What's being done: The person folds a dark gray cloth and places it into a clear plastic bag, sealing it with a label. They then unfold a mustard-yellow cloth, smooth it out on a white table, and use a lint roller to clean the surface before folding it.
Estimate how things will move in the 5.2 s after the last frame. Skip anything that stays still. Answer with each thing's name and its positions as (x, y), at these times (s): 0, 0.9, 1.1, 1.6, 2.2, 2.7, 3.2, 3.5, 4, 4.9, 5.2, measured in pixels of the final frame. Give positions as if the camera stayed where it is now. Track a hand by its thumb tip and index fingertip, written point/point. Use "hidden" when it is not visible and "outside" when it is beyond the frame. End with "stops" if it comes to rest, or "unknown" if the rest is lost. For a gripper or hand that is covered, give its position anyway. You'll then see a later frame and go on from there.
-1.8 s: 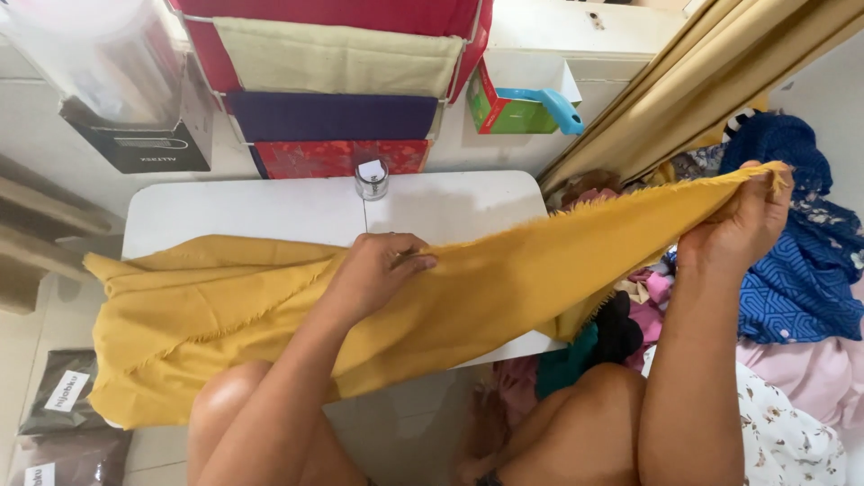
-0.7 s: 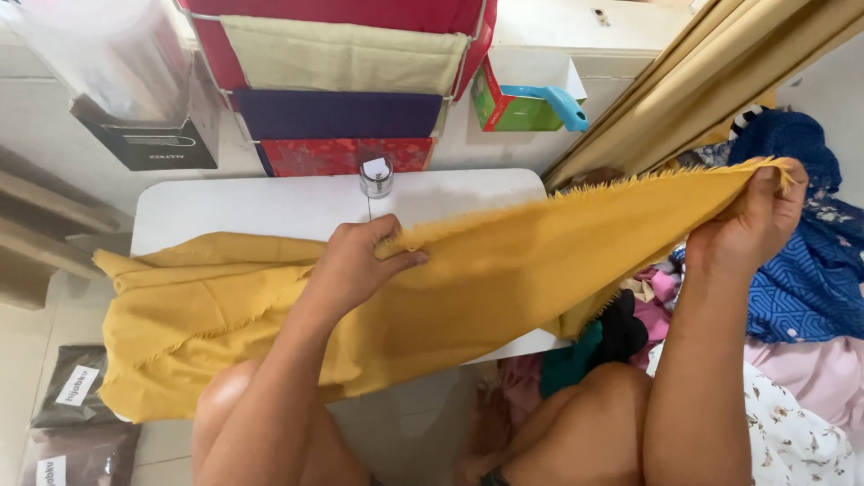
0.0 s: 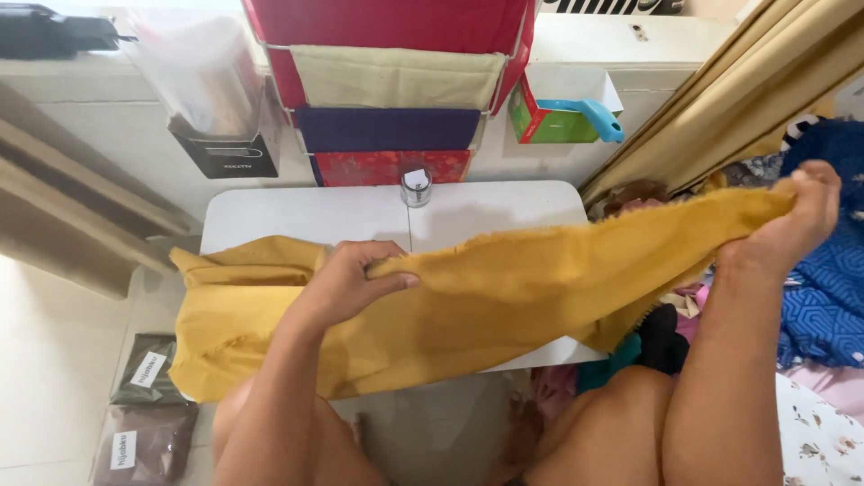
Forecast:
mustard-yellow cloth: (452, 308) (418, 321) (428, 313) (428, 310) (435, 302) (461, 288) (452, 318) (433, 316) (423, 318) (421, 300) (435, 294)
left hand: (412, 283)/(404, 268) (424, 300)/(416, 287) (414, 295)/(422, 267) (421, 258)/(415, 274) (374, 272)/(385, 247) (339, 268)/(364, 236) (423, 310)/(438, 292) (423, 266)/(419, 273) (408, 273)/(405, 279) (371, 249)/(378, 239) (351, 248)/(365, 231)
right hand: (793, 187)/(790, 185) (537, 278)/(538, 274) (565, 282)/(564, 271) (589, 286)/(585, 274) (629, 259)/(613, 234) (679, 226)/(680, 208) (496, 316)/(492, 250) (485, 310)/(471, 304) (477, 321)/(453, 315) (521, 276)/(510, 271) (561, 253)/(546, 247)

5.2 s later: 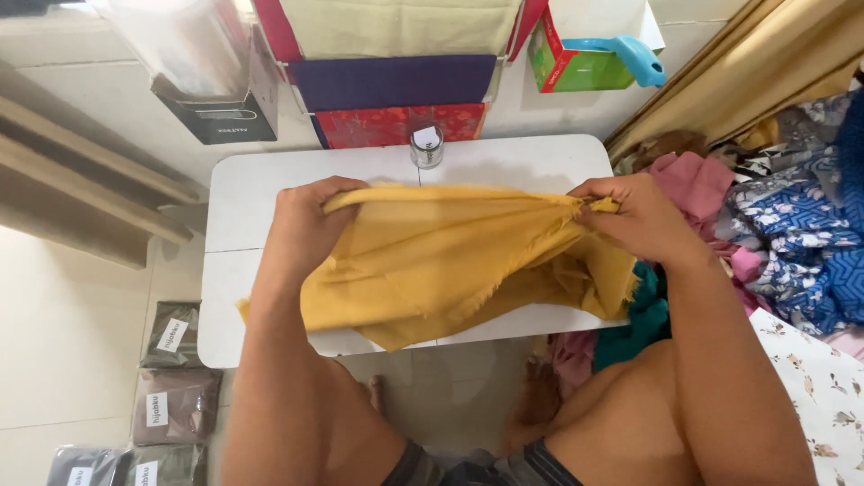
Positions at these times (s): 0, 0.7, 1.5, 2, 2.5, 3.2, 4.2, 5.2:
mustard-yellow cloth: (443, 263) (465, 252) (466, 258) (462, 254) (508, 262) (504, 261) (465, 288) (469, 278)
left hand: (349, 216)/(363, 196) (352, 207)/(369, 151) (385, 216)/(380, 209) (392, 201)/(381, 198) (512, 272)/(498, 251) (474, 253)/(478, 241) (451, 229)/(458, 234) (454, 229)/(463, 225)
right hand: (583, 214)/(566, 208) (604, 209)/(594, 197) (603, 211)/(588, 201) (596, 209)/(587, 201) (569, 206)/(566, 205) (588, 194)/(592, 199) (473, 246)/(462, 215) (494, 209)/(488, 209)

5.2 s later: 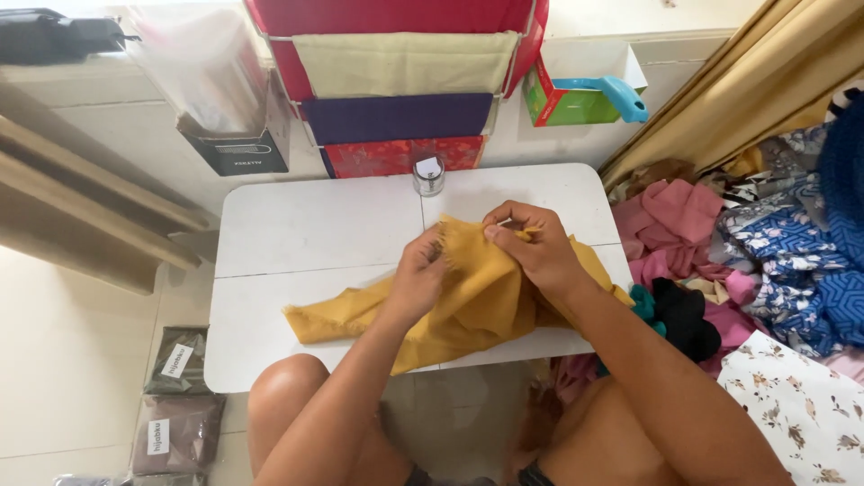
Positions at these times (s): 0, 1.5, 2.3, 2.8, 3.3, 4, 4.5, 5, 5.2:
mustard-yellow cloth: (470, 297) (472, 299) (478, 299) (496, 299) (505, 286) (464, 286) (475, 277) (460, 294) (462, 295)
left hand: (455, 250)/(463, 246) (441, 225)/(447, 261) (478, 256)/(464, 267) (525, 254)/(501, 271) (507, 250)/(492, 259) (241, 252)/(252, 247) (262, 226)/(271, 227) (442, 267)/(434, 277) (438, 272)/(434, 285)
right hand: (492, 232)/(486, 232) (484, 246)/(486, 235) (554, 176)/(542, 153) (520, 248)/(527, 169) (555, 218)/(549, 211) (703, 249)/(692, 240) (700, 179)/(704, 176) (469, 278)/(471, 269) (458, 280)/(459, 277)

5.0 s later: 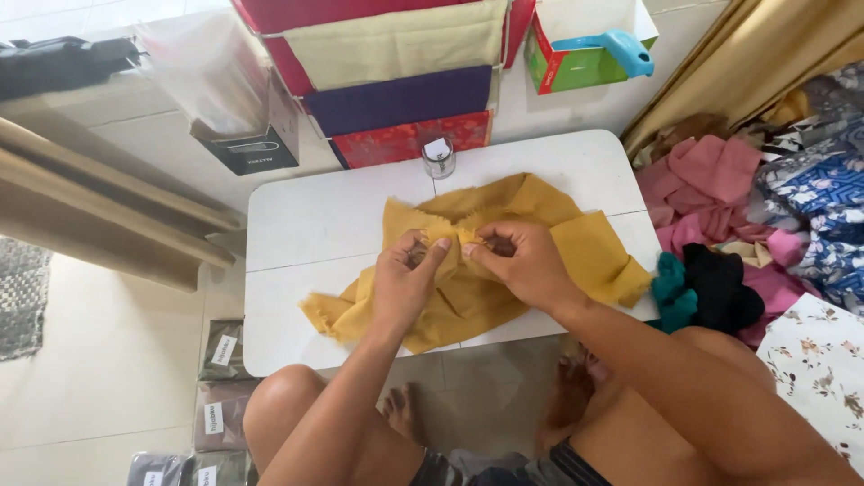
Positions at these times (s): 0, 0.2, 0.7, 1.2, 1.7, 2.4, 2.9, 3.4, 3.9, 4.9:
mustard-yellow cloth: (466, 270) (467, 271) (466, 261) (439, 270) (429, 306) (337, 324) (358, 273) (375, 275) (369, 293) (377, 281)
left hand: (445, 244)/(439, 255) (442, 249)/(438, 263) (471, 275)/(449, 255) (324, 256)/(326, 263) (354, 323)/(351, 308) (109, 340)/(94, 350) outside outside (11, 180)/(17, 166) (62, 204)/(92, 189)
right hand: (473, 253)/(476, 244) (462, 256)/(464, 253) (485, 234)/(458, 254) (480, 367)/(478, 340) (441, 267)/(428, 232) (450, 255)/(449, 247) (609, 242)/(624, 211) (637, 298)/(676, 261) (622, 288)/(606, 266) (660, 272)/(649, 257)

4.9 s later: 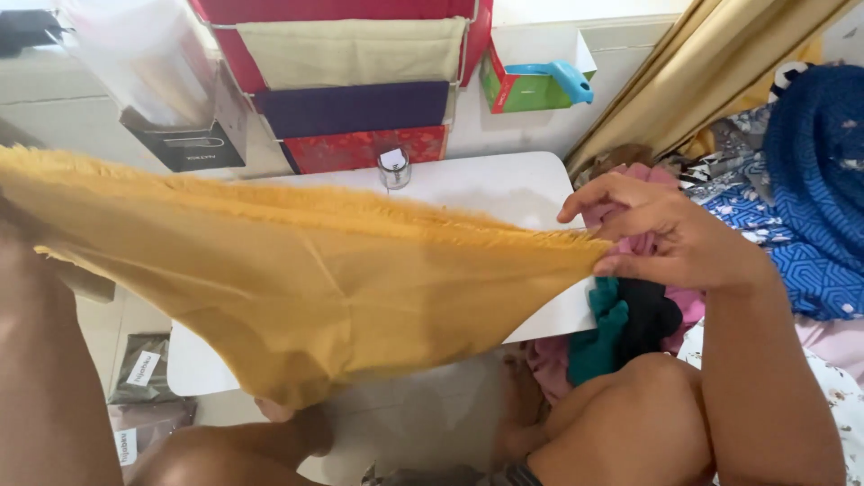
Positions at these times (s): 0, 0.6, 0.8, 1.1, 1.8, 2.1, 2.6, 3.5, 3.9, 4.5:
mustard-yellow cloth: (337, 283) (383, 278) (405, 330) (398, 316) (383, 171) (399, 261) (406, 280) (402, 268) (391, 261) (391, 261)
left hand: outside/(21, 179) (71, 214)/(74, 201) (122, 352)/(142, 354) (61, 207)/(65, 201) outside/(23, 174) (152, 334)/(168, 333) (228, 282)/(230, 282) (266, 211)/(258, 206) (317, 261)/(309, 226) (311, 324)/(314, 266)
right hand: (599, 277)/(590, 264) (626, 249)/(630, 213) (671, 330)/(678, 314) (678, 219)/(659, 206) (716, 152)/(677, 132) (636, 301)/(612, 293) (568, 278)/(570, 275) (522, 200)/(520, 191) (463, 259)/(465, 221) (493, 301)/(478, 249)

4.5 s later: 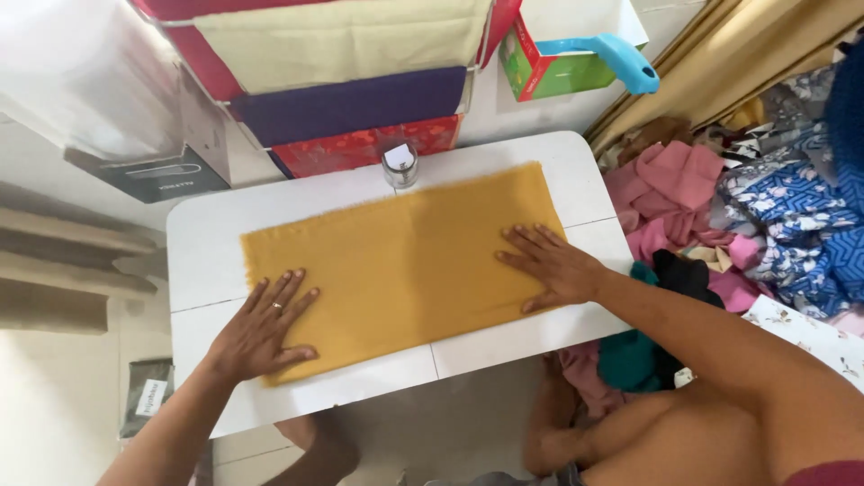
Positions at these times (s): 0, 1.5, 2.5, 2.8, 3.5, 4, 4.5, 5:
blue lint roller: (595, 46) (552, 226) (527, 178) (515, 189) (426, 312) (571, 264) (313, 368) (346, 331)
left hand: (317, 354)/(313, 288) (352, 325)/(353, 293) (340, 338)/(341, 298) (317, 345)/(316, 304) (291, 357)/(307, 342) (305, 354)/(308, 337) (264, 322)/(266, 316) (252, 342)/(273, 326)
right hand: (521, 314)/(499, 254) (571, 241)/(570, 220) (548, 210)/(542, 182) (539, 222)/(532, 197) (473, 313)/(446, 301) (612, 270)/(587, 258) (351, 362)/(328, 358) (386, 337)/(364, 327)

